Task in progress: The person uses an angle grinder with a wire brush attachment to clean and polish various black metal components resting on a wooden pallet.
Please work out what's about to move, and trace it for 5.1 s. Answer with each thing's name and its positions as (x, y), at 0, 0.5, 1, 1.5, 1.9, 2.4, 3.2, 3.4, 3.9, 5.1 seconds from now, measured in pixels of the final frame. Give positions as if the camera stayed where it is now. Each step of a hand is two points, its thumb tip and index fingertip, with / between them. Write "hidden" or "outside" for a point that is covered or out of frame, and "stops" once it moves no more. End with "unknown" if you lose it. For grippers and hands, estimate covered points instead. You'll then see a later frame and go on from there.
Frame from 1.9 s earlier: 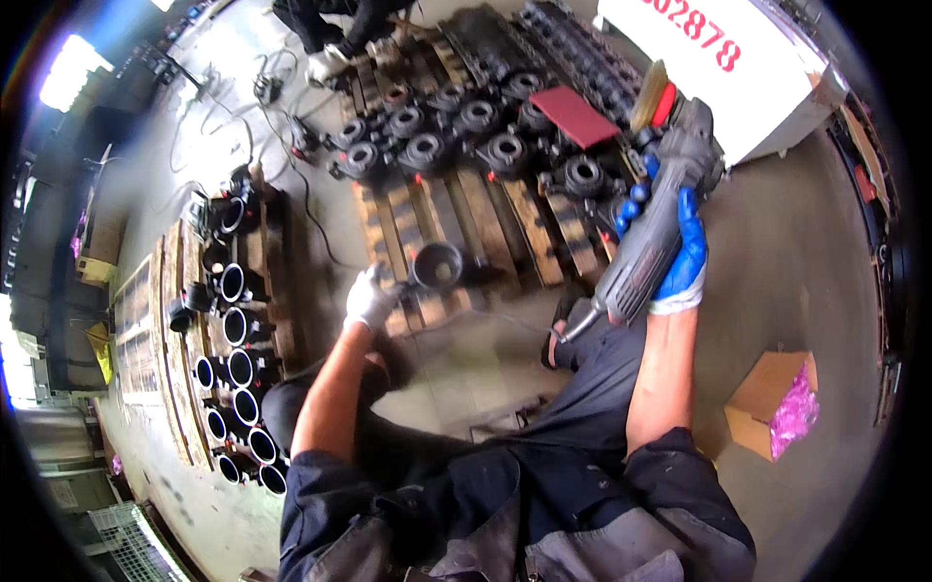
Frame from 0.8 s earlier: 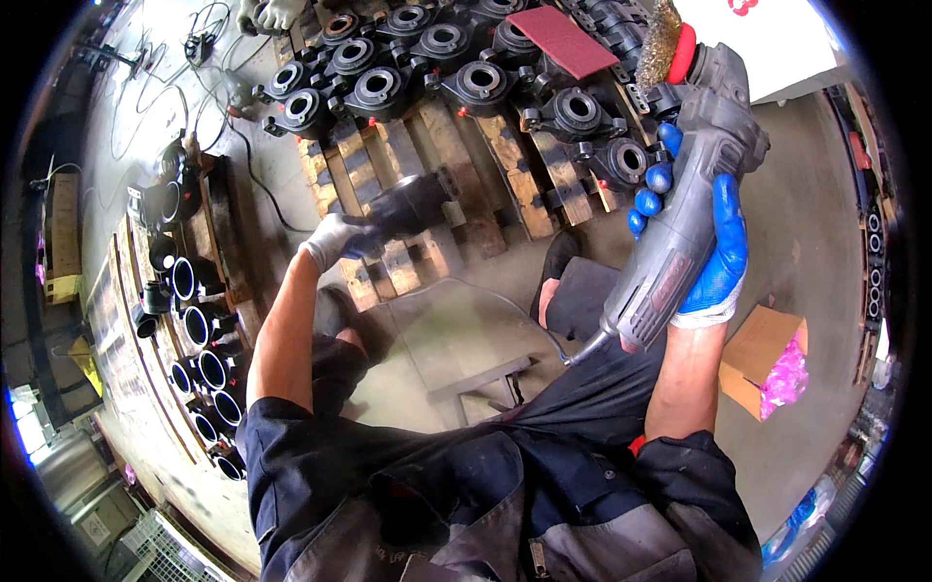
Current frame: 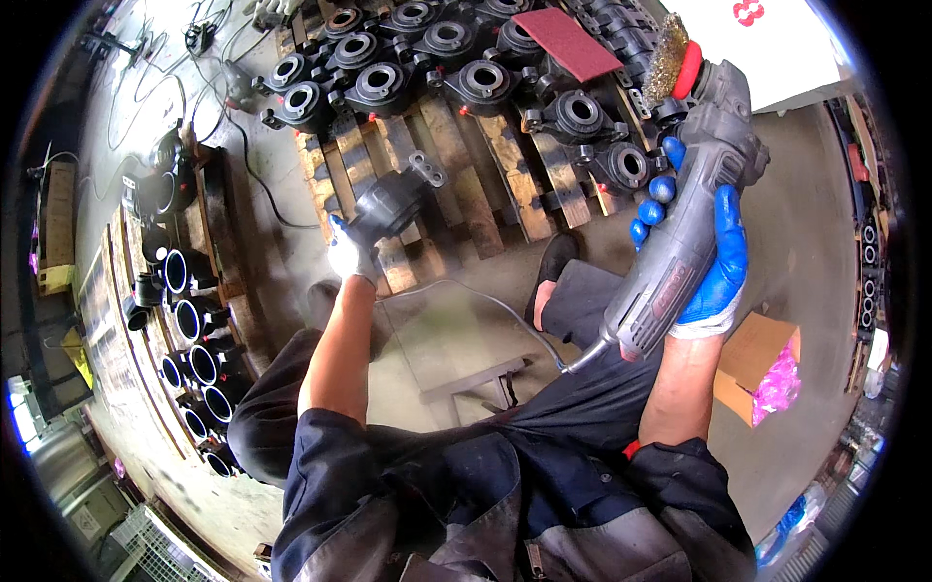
grey angle grinder with wire brush: (693, 212) (691, 208) (686, 216) (656, 215) (598, 216) (480, 257) (471, 241) (473, 225) (463, 229) (461, 239)
black metal bearing housing: (389, 204) (401, 221) (406, 224) (399, 230) stops
left hand: (335, 215)/(360, 225) (340, 206)/(355, 236) (340, 213)/(357, 236) (405, 320)/(405, 294) (483, 300)/(481, 253) (470, 255)/(492, 237) (440, 223)/(473, 216) (433, 201)/(465, 207) (448, 197)/(462, 204) (448, 210)/(460, 206)
right hand: (737, 192)/(669, 146) (730, 187)/(667, 144) (727, 191)/(663, 150) (696, 201)/(644, 151) (617, 200)/(578, 161) (477, 297)/(459, 241) (477, 269)/(448, 203) (483, 238)/(455, 180) (454, 233)/(440, 202) (453, 243)/(441, 217)

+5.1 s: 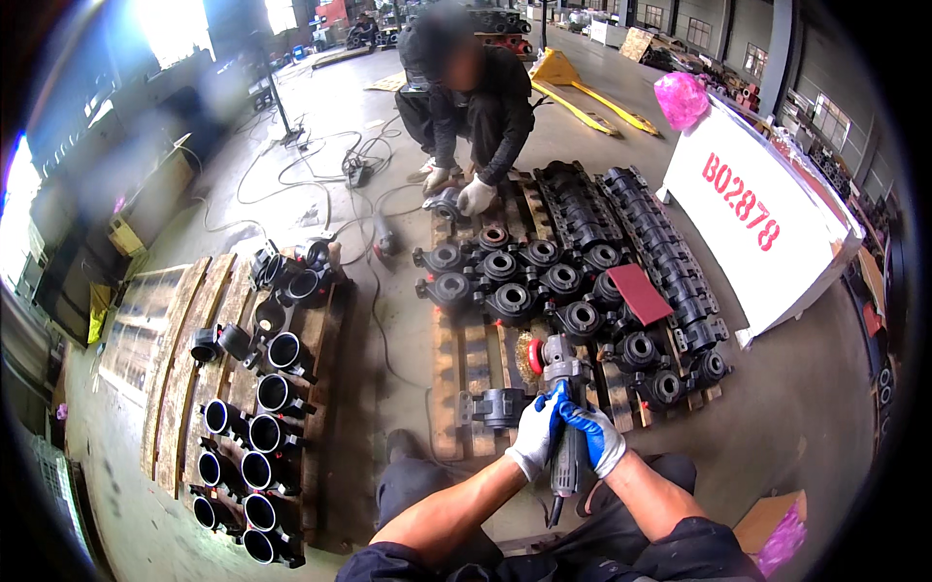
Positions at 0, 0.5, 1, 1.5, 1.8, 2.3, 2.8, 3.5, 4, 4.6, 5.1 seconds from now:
grey angle grinder with wire brush: (568, 412) (570, 413) (568, 415) (569, 416) (570, 415) (572, 417) (579, 419) (572, 419) (576, 420) (577, 421) (584, 424)
left hand: (565, 393)/(568, 394) (561, 392)/(570, 402) (567, 396)/(571, 396) (562, 406)/(569, 401) (564, 411)/(570, 401) (567, 404)/(572, 404) (569, 398)/(581, 402) (565, 404)/(575, 401) (573, 404)/(579, 405) (573, 403)/(577, 410) (580, 415)/(581, 407)

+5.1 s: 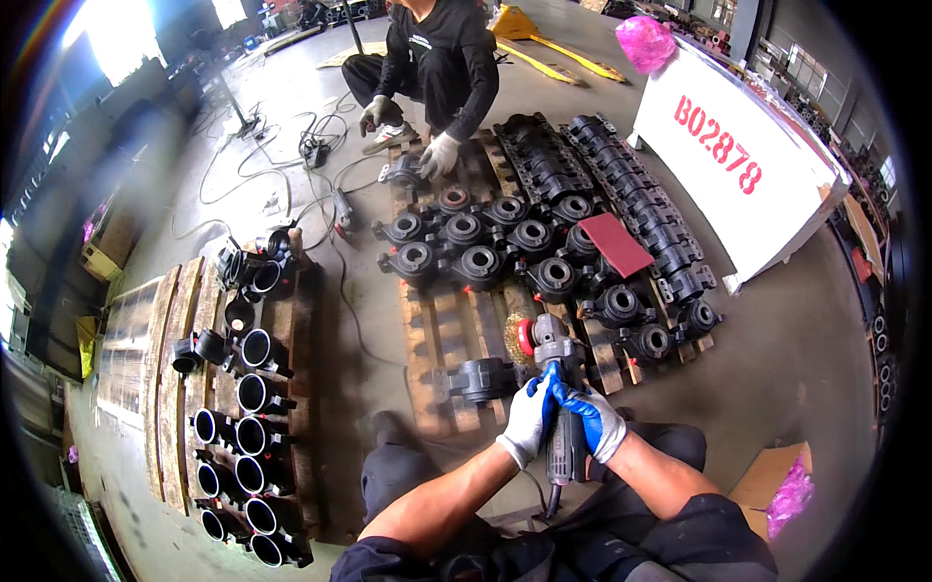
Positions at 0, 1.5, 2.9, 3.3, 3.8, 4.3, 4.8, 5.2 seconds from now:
left hand: (558, 384)/(559, 375) (574, 383)/(573, 372) (562, 362)/(565, 365) (561, 361)/(564, 366) (562, 365)/(565, 370) (563, 363)/(566, 373) (568, 367)/(572, 377) (567, 369)/(568, 379)

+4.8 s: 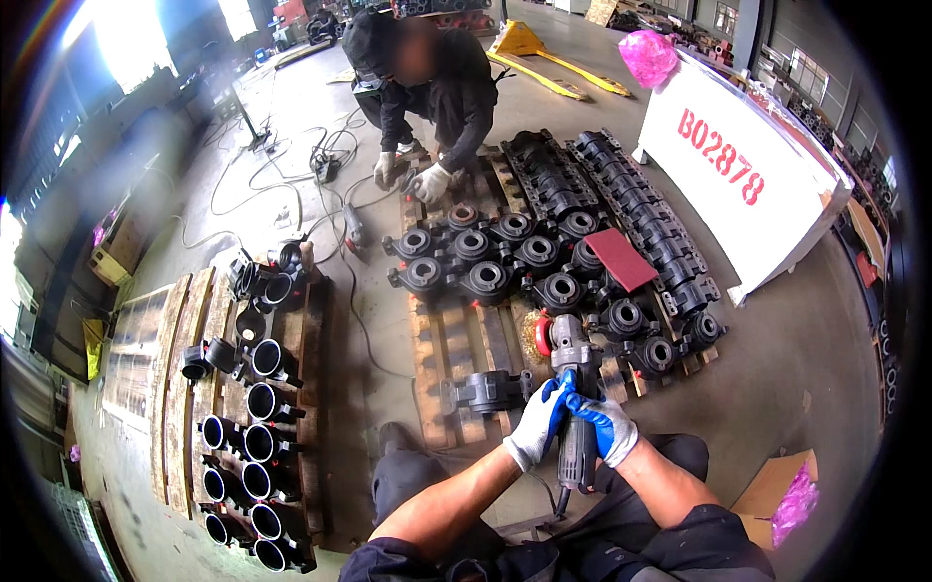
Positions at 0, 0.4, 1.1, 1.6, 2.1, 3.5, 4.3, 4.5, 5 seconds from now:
left hand: (573, 378)/(577, 388) (572, 380)/(574, 389) (572, 377)/(577, 389) (573, 374)/(578, 390) (566, 375)/(575, 389) (553, 377)/(567, 380) (561, 380)/(570, 387) (561, 378)/(568, 384) (567, 369)/(587, 376)

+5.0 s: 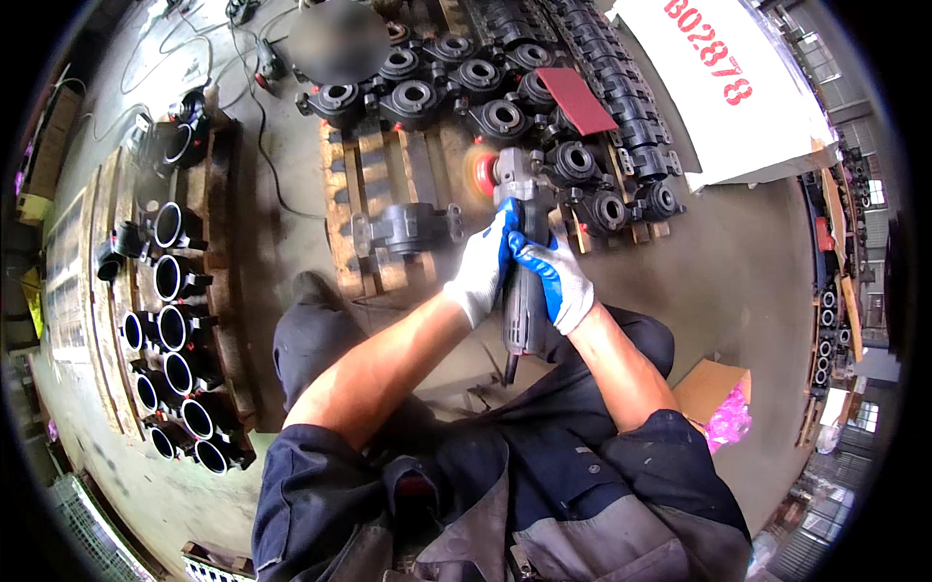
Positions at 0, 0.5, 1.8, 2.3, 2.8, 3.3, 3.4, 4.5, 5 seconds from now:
grey angle grinder with wire brush: (526, 244) (534, 266) (496, 255) (513, 285) (508, 283) (449, 264) (440, 262) (417, 279) (439, 302)
left hand: (507, 205)/(531, 218) (542, 274)/(537, 271) (500, 249)/(504, 255) (518, 282)/(519, 294) (513, 278)/(515, 293) (452, 260)/(456, 271) (440, 258)/(445, 266) (414, 270)/(439, 280) (454, 314)/(459, 312)
right hand: (518, 247)/(511, 220) (522, 251)/(519, 250) (506, 228)/(484, 237) (521, 261)/(505, 276) (512, 262)/(499, 273) (450, 257)/(446, 248) (438, 259)/(437, 246) (421, 274)/(422, 259) (436, 315)/(437, 286)

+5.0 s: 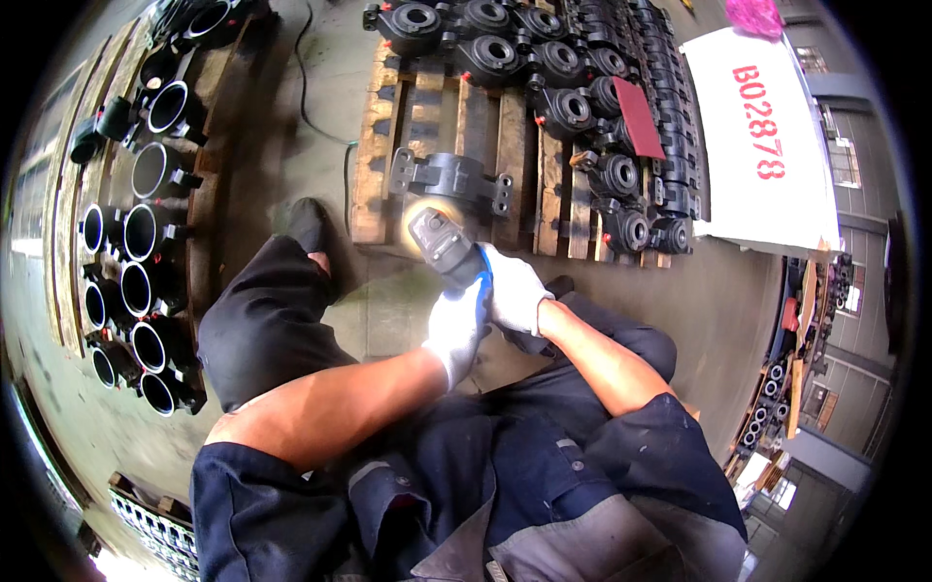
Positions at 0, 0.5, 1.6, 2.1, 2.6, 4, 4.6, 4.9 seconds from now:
grey angle grinder with wire brush: (472, 274) (526, 286) (534, 248) (538, 274) (559, 254) (603, 237) stops
left hand: (483, 290)/(486, 289) (530, 302)/(522, 307) (551, 271)/(541, 263) (546, 301)/(536, 299) (536, 229)/(544, 251) (616, 264)/(601, 223) (607, 281)/(590, 220) (605, 287)/(596, 214)
right hand: (471, 288)/(475, 256) (512, 290)/(512, 272) (510, 242)/(527, 226) (518, 277)/(528, 257) (543, 255)/(544, 231) (603, 239)/(591, 220) (606, 234)/(591, 211) (606, 238)/(594, 209)

